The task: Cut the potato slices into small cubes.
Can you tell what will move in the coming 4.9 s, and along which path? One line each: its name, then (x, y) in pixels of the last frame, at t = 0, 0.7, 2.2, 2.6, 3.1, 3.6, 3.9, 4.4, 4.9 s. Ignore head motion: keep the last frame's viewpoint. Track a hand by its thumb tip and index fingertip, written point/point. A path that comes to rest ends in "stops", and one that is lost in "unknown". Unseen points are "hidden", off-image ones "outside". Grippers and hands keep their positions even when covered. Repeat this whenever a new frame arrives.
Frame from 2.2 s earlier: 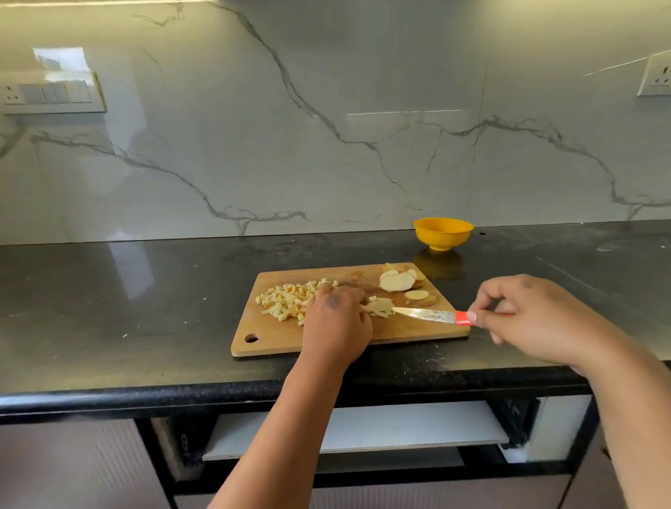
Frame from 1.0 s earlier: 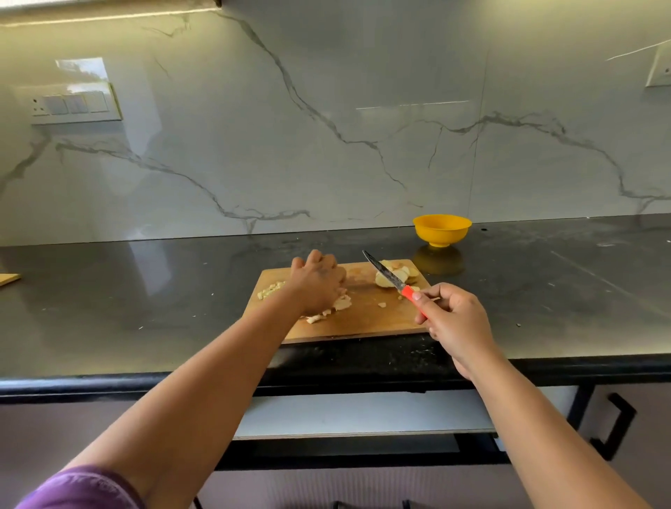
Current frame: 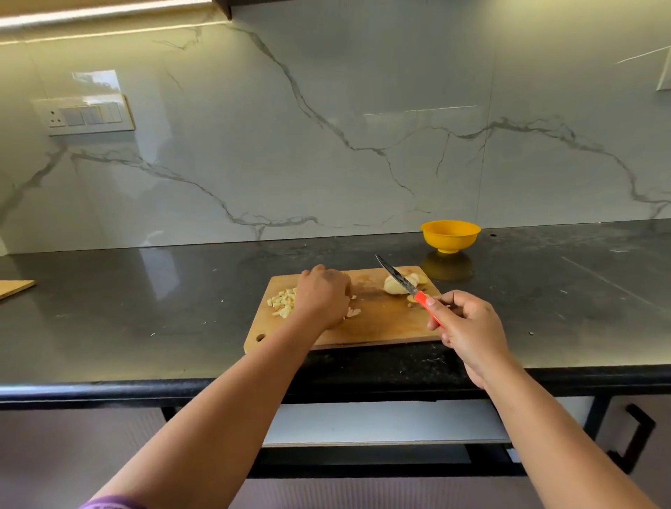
knife with red handle: (414, 292) (412, 292) (414, 272) (365, 250) (320, 250) (341, 234) (425, 228) (457, 248) (443, 239)
pile of diced potato: (284, 302) (284, 302) (284, 302) (300, 301) (290, 305) (297, 305) (289, 303) stops
large potato slice: (396, 285) (396, 285) (396, 285) (396, 285) (396, 285) (396, 285) (396, 285) (406, 288) (372, 280)
left hand: (341, 286)/(348, 287) (341, 285)/(343, 294) (276, 276)/(268, 289) (270, 261)/(272, 278) (259, 265)/(272, 280) (268, 263)/(276, 267) (329, 267)/(327, 254) (412, 294)/(403, 277) (385, 276)/(377, 276)
right hand: (427, 296)/(425, 303) (427, 297)/(424, 305) (411, 296)/(412, 296) (354, 267)/(364, 264) (315, 266)/(320, 266) (348, 254)/(339, 253) (414, 256)/(404, 249) (443, 273)/(434, 265) (413, 284)/(421, 261)

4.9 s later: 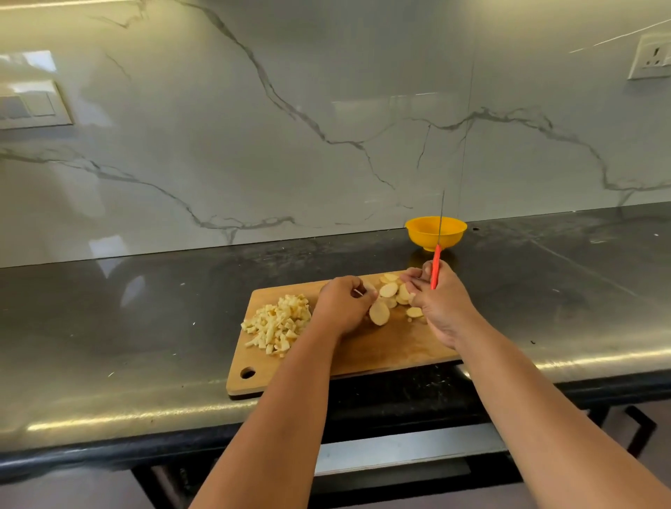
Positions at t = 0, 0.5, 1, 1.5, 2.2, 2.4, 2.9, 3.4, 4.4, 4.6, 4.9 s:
knife with red handle: (438, 246) (419, 242) (419, 246) (427, 249) (402, 268) (405, 294) (388, 334) (404, 338) (379, 344) (391, 354) (405, 313)
large potato slice: (363, 292) (350, 293) (329, 307) (344, 307) (359, 326) (356, 331) stops
left hand: (376, 287)/(367, 286) (361, 288)/(354, 304) (396, 312)/(380, 300) (345, 303)/(346, 295) (353, 305)/(350, 295) (355, 315)/(347, 306) (332, 327)/(357, 322) (333, 328)/(354, 327) (332, 329)/(352, 328) (331, 327)/(350, 330) (345, 318)/(341, 317)
right hand: (407, 295)/(415, 270) (408, 275)/(414, 269) (414, 280)/(410, 268) (417, 278)/(418, 269) (413, 270)/(409, 268) (409, 302)/(410, 282) (406, 356)/(392, 324) (415, 338)/(408, 318) (399, 377)/(388, 338) (412, 369)/(401, 334) (413, 320)/(409, 309)

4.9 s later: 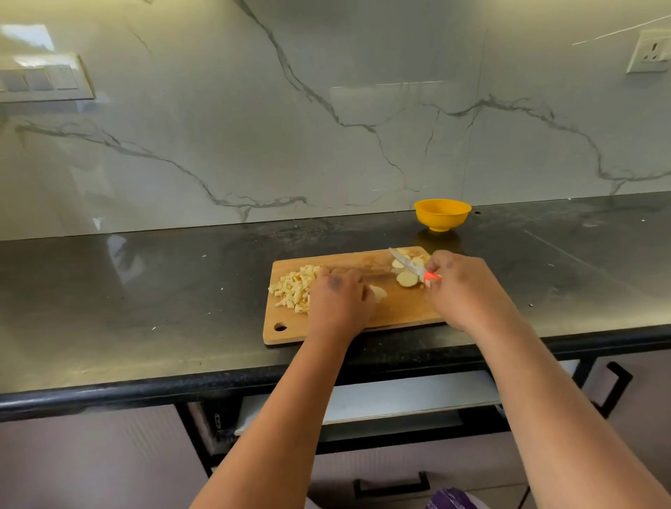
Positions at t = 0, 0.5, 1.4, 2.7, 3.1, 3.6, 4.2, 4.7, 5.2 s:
knife with red handle: (424, 274) (437, 271) (426, 302) (439, 309) (410, 313) (415, 303) (446, 295) (423, 267) (421, 268)
large potato slice: (376, 293) (386, 291) (385, 293) (384, 295) (383, 294) (379, 298) (381, 296) (386, 299) (335, 286)
left hand: (367, 281)/(361, 282) (388, 290)/(393, 290) (382, 289)/(380, 287) (364, 296)/(380, 291) (362, 299)/(368, 289) (359, 295)/(366, 283) (365, 291)/(361, 279) (388, 290)/(386, 294) (313, 270)/(337, 275)
right hand: (431, 280)/(427, 271) (441, 275)/(436, 266) (434, 308)/(429, 302) (448, 320)/(441, 309) (427, 324)/(413, 320) (421, 306)/(416, 306) (450, 297)/(445, 296) (424, 274)/(426, 271) (423, 277)/(424, 270)

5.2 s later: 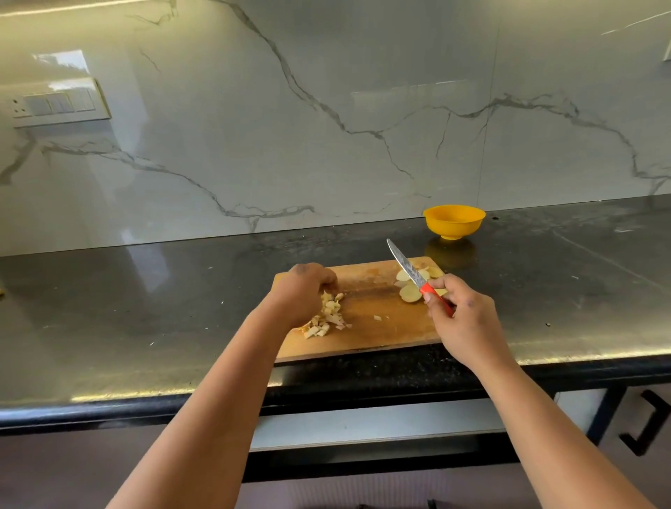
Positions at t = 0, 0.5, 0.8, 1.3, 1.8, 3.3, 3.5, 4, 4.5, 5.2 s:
knife with red handle: (423, 284) (424, 282) (441, 275) (443, 276) (416, 312) (398, 322) (387, 315) (408, 316) (378, 314) (417, 286)
round potato slice: (411, 293) (411, 293) (411, 293) (395, 295) (377, 305) (374, 305) (374, 307) (374, 309) (375, 307) (388, 306)
left hand: (309, 285)/(335, 290) (340, 304)/(341, 312) (395, 294)/(385, 276) (406, 300)/(387, 283) (359, 307)/(378, 299) (356, 312)/(376, 306) (357, 310)/(377, 309) (352, 308)/(368, 305) (352, 313)/(366, 324) (404, 309)/(397, 283)
right hand: (424, 294)/(426, 286) (427, 292)/(428, 288) (443, 281)/(441, 283) (444, 283)/(443, 283) (419, 320)/(418, 312) (412, 322)/(403, 328) (406, 334)/(391, 323) (413, 321)/(415, 317) (400, 335)/(388, 326) (420, 290)/(424, 292)

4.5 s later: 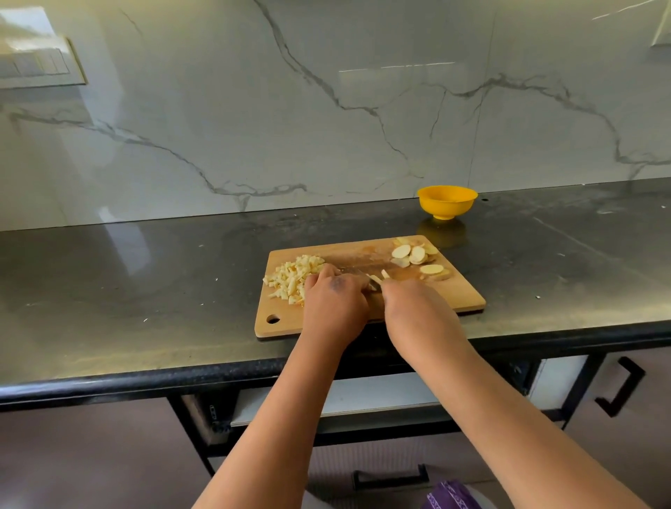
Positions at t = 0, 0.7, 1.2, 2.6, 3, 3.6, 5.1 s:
knife with red handle: (379, 288) (416, 261) (423, 258) (407, 291) (434, 279) (405, 298) (426, 305)
left hand: (351, 287)/(365, 298) (402, 283)/(394, 259) (395, 280)/(389, 267) (383, 280)/(381, 279) (383, 277)/(369, 269) (379, 281)/(376, 280) (363, 290)/(363, 300)
right hand: (400, 307)/(388, 299) (419, 264)/(422, 266) (424, 264)/(426, 263) (427, 310)/(413, 298) (438, 285)/(439, 281) (422, 307)/(412, 304) (428, 304)/(432, 309)

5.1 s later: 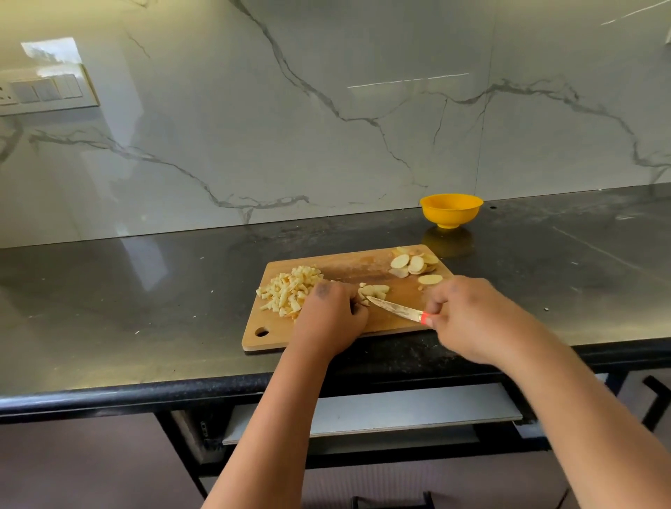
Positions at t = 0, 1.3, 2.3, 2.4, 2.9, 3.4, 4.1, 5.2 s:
knife with red handle: (420, 317) (417, 271) (438, 257) (440, 255) (435, 255) (418, 293) (419, 295) (414, 303)
round potato slice: (372, 292) (333, 290) hidden hidden hidden hidden hidden hidden
small potato slice: (399, 261) (399, 261) (401, 259) (402, 260) (394, 257) (381, 295) stops
left hand: (356, 302)/(357, 312) (323, 274)/(333, 274) (403, 260)/(392, 237) (401, 261)/(401, 250) (398, 252)/(395, 251) (366, 277)/(370, 278) (385, 281)/(374, 285) (373, 289)/(374, 294)
right hand: (423, 316)/(426, 322) (422, 274)/(423, 274) (444, 256)/(442, 255) (445, 254)/(445, 253) (440, 257)/(439, 253) (424, 296)/(417, 280) (432, 301)/(419, 287) (427, 310)/(416, 296)

